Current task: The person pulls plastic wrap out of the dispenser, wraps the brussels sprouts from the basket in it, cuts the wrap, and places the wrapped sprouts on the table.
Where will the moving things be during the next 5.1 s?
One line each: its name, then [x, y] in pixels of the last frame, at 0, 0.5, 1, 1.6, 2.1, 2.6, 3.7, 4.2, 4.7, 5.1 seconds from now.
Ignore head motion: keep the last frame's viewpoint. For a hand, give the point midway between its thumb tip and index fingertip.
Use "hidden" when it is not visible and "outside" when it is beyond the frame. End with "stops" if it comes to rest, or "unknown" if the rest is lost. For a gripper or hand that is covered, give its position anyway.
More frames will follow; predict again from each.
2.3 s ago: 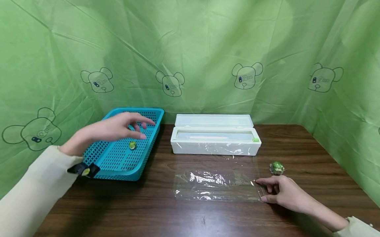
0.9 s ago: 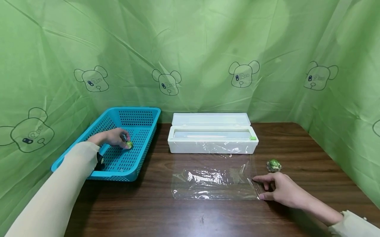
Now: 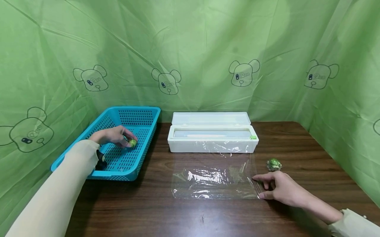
small green brussels sprout: [133, 143] [134, 139] [133, 132] [145, 129] [172, 148] [194, 170] [215, 184] stops
left hand: [132, 144] [132, 139] [131, 133] [145, 130] [173, 150] [196, 173] [213, 187] stops

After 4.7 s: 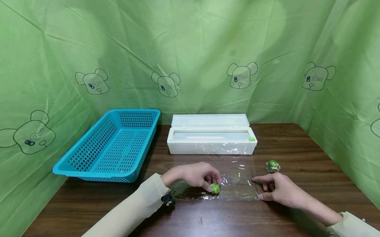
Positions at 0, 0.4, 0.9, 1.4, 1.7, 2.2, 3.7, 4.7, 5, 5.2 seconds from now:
clear plastic wrap sheet: [224, 178] [224, 178] [224, 177] [215, 177] [215, 177] [215, 177] [214, 172] stops
left hand: [214, 191] [214, 190] [214, 189] [189, 195] [176, 203] [175, 200] [175, 182] [207, 193] stops
right hand: [254, 190] [256, 190] [257, 184] [259, 195] [259, 202] [261, 201] [258, 186] [258, 183] [242, 186] [224, 193]

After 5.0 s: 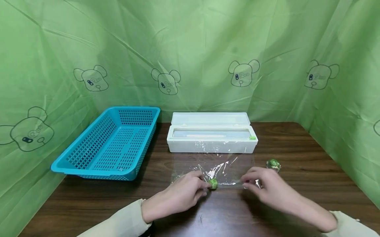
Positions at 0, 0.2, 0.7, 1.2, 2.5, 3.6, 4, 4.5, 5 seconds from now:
small green brussels sprout: [213, 184] [213, 184] [212, 182] [212, 180] [212, 174] [211, 168] [211, 165] [209, 162] [210, 160]
clear plastic wrap sheet: [214, 170] [214, 171] [213, 169] [213, 167] [213, 162] [212, 157] stops
left hand: [208, 191] [208, 190] [208, 186] [210, 181] [209, 176] [209, 171] [209, 167] [208, 164] [208, 163]
right hand: [242, 185] [224, 192] [216, 186] [214, 184] [212, 174] [212, 168] [212, 167] [212, 164] [212, 162]

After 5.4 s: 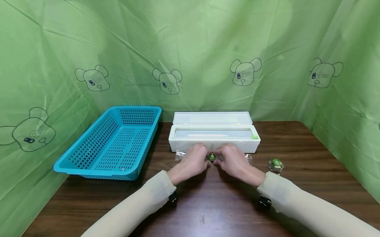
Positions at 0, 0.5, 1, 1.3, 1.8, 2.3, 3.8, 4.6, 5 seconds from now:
clear plastic wrap sheet: [213, 154] [213, 152] [215, 154] [231, 156] stops
light green slide cutter: [255, 137] [255, 137] [255, 137] [255, 137] [255, 137] [255, 137] [257, 139] [253, 137] [246, 137]
left hand: [209, 162] [208, 160] [207, 159] [216, 152] [238, 144] [250, 138] [258, 139] [253, 138] [246, 138]
right hand: [213, 160] [213, 158] [216, 159] [233, 150] [256, 138] [257, 136] [251, 138] stops

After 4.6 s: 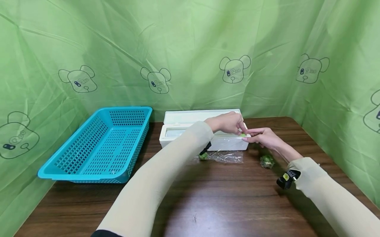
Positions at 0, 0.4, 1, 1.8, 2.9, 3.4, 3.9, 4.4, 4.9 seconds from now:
light green slide cutter: [243, 135] [237, 135] [225, 135] [207, 136] [179, 137] [168, 137] [164, 137] stops
left hand: [244, 136] [237, 136] [225, 136] [206, 137] [177, 137] [167, 137] [162, 138] [168, 132] [169, 146]

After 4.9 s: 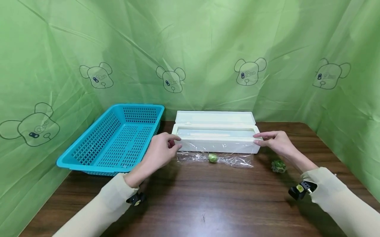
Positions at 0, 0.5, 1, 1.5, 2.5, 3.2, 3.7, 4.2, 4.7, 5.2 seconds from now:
left hand: [180, 144] [179, 139] [179, 138] [180, 139] [179, 145] [180, 150] [180, 153] [181, 155] [185, 156] [207, 157]
right hand: [254, 139] [255, 138] [255, 139] [256, 140] [259, 148] [255, 154] [254, 158] [253, 159] [251, 158] [222, 158]

